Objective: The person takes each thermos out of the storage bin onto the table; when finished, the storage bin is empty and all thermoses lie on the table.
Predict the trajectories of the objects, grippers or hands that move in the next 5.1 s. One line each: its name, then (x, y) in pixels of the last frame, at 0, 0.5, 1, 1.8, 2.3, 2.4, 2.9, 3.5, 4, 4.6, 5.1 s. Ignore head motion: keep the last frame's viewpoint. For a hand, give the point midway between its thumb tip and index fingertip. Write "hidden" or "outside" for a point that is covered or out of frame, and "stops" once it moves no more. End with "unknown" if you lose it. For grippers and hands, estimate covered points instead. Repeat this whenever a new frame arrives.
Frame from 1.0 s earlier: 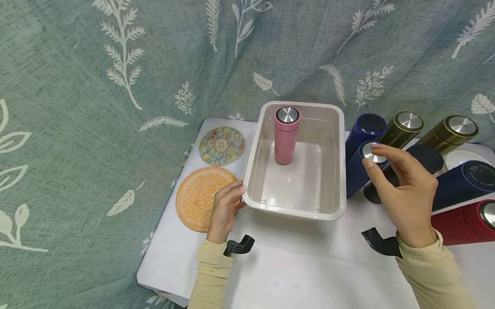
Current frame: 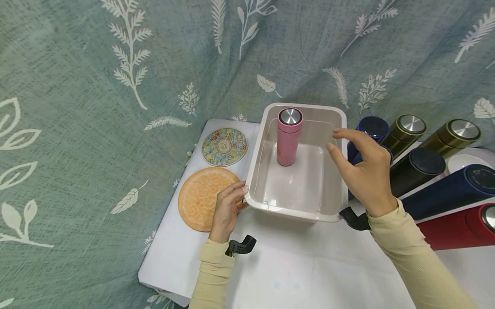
right hand: (321, 141) (308, 137) (304, 131) (288, 127) (285, 122) (284, 122) (280, 121) (278, 120) (278, 122) stops

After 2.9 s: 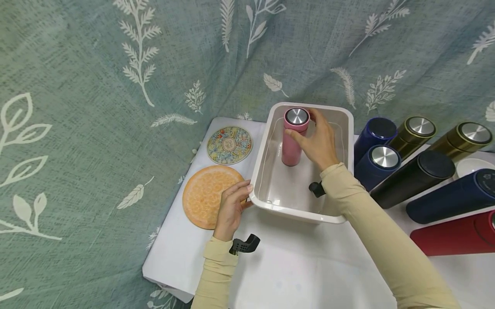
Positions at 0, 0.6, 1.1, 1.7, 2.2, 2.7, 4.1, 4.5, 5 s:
pink thermos with silver lid: (294, 137) (294, 137) (294, 137) (294, 137) (294, 138) (294, 139) (296, 140) (298, 140) (306, 136)
right hand: (286, 120) (284, 120) (285, 122) (284, 123) (284, 124) (283, 125) (285, 125) (288, 126) (298, 123)

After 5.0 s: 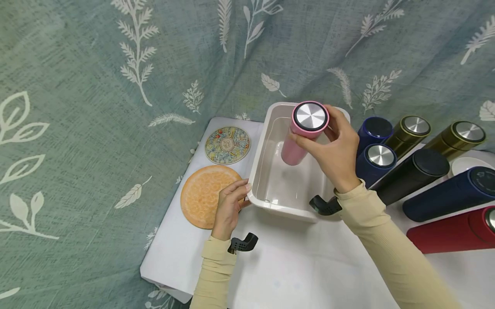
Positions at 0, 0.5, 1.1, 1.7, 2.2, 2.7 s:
pink thermos with silver lid: (302, 135) (324, 138) (382, 165) (420, 192) (412, 203) (403, 210)
right hand: (295, 122) (319, 124) (387, 153) (431, 182) (420, 190) (405, 198)

